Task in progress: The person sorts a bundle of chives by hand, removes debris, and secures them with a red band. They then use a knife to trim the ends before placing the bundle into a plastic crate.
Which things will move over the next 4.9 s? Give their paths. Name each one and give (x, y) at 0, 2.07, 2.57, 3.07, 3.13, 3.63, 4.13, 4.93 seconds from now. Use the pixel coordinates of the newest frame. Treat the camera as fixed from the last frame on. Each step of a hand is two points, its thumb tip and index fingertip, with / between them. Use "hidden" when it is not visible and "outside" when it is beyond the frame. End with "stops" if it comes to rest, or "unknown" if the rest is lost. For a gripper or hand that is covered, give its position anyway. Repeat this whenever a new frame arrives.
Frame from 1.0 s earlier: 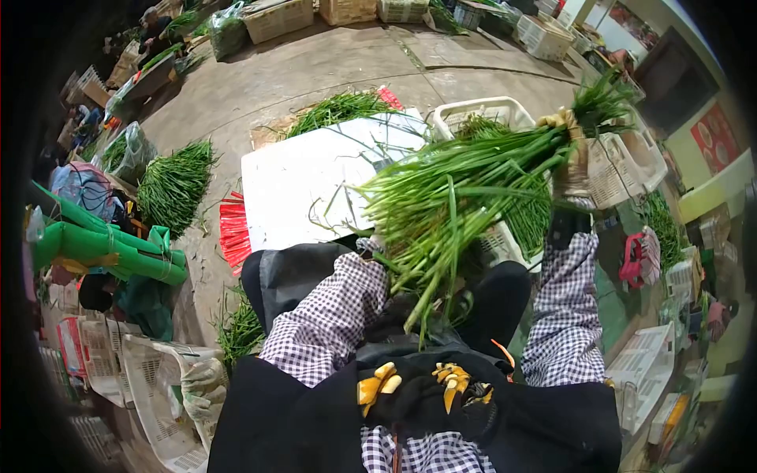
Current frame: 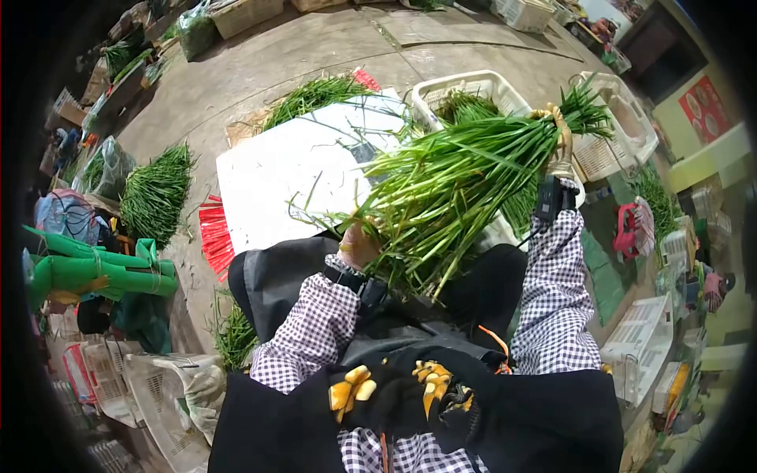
bundle of green chives: (479, 171) (496, 138) (461, 153) (475, 180) (490, 191) (478, 171) (484, 170) (508, 159)
left hand: (353, 216)/(383, 203) (380, 215)/(385, 209) (395, 205)/(398, 200) (402, 224)/(401, 219) (395, 230)/(393, 225) (384, 208)/(403, 202) (372, 222)/(403, 204) (364, 236)/(373, 246)
right hand: (553, 108)/(543, 110) (567, 91)/(552, 94) (478, 113)/(475, 105) (511, 160)/(500, 145) (591, 144)/(559, 148) (574, 115)/(568, 123) (576, 100)/(571, 110) (604, 99)/(589, 99)

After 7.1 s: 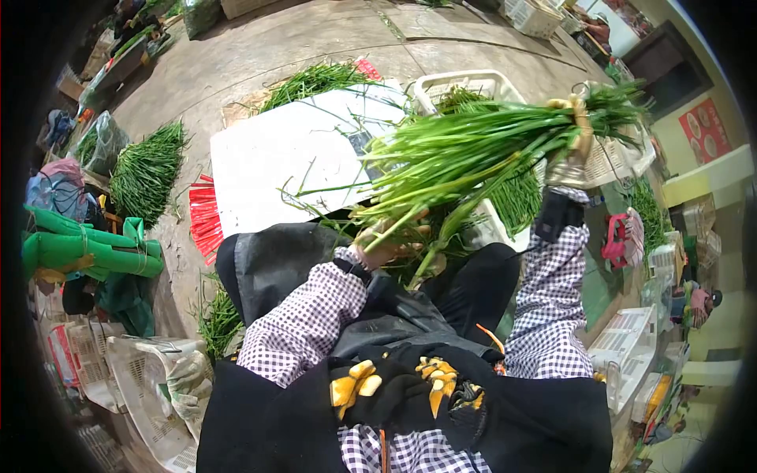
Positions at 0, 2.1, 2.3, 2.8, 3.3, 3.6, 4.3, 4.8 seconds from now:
bundle of green chives: (497, 144) (482, 175) (486, 176) (492, 184) (497, 194) (495, 200) (508, 202) (485, 173)
left hand: (388, 219)/(409, 207) (386, 204)/(401, 190) (376, 192)/(401, 188) (374, 223)/(408, 222) (389, 237)/(415, 217) (380, 231)/(419, 212) (383, 243)/(389, 244) (384, 194)/(397, 192)
right hand: (584, 100)/(572, 106) (588, 125)/(580, 132) (586, 125)/(576, 131) (602, 122)/(594, 131) (611, 122)/(604, 134) (612, 123)/(605, 134) (646, 128)/(640, 144) (586, 119)/(578, 119)

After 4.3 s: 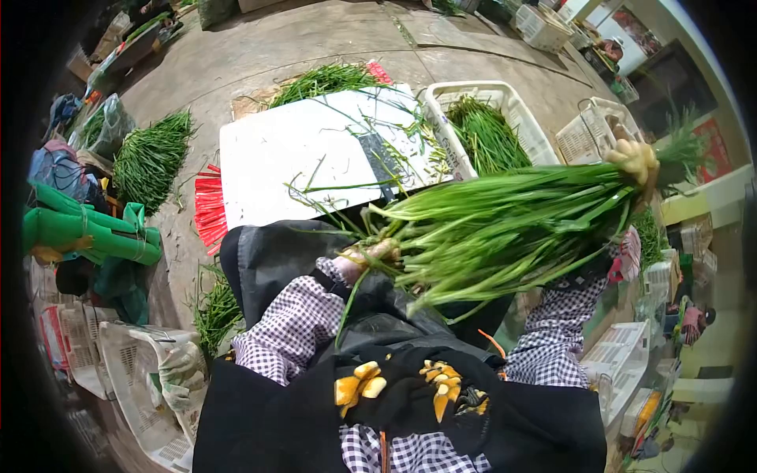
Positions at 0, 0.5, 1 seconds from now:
bundle of green chives: (520, 219) (497, 187) (507, 188)
left hand: (390, 249)/(395, 250) (397, 201)/(408, 200) (390, 212)/(418, 204)
right hand: (657, 158)/(650, 172) (598, 140)/(590, 140) (601, 146)/(592, 144)

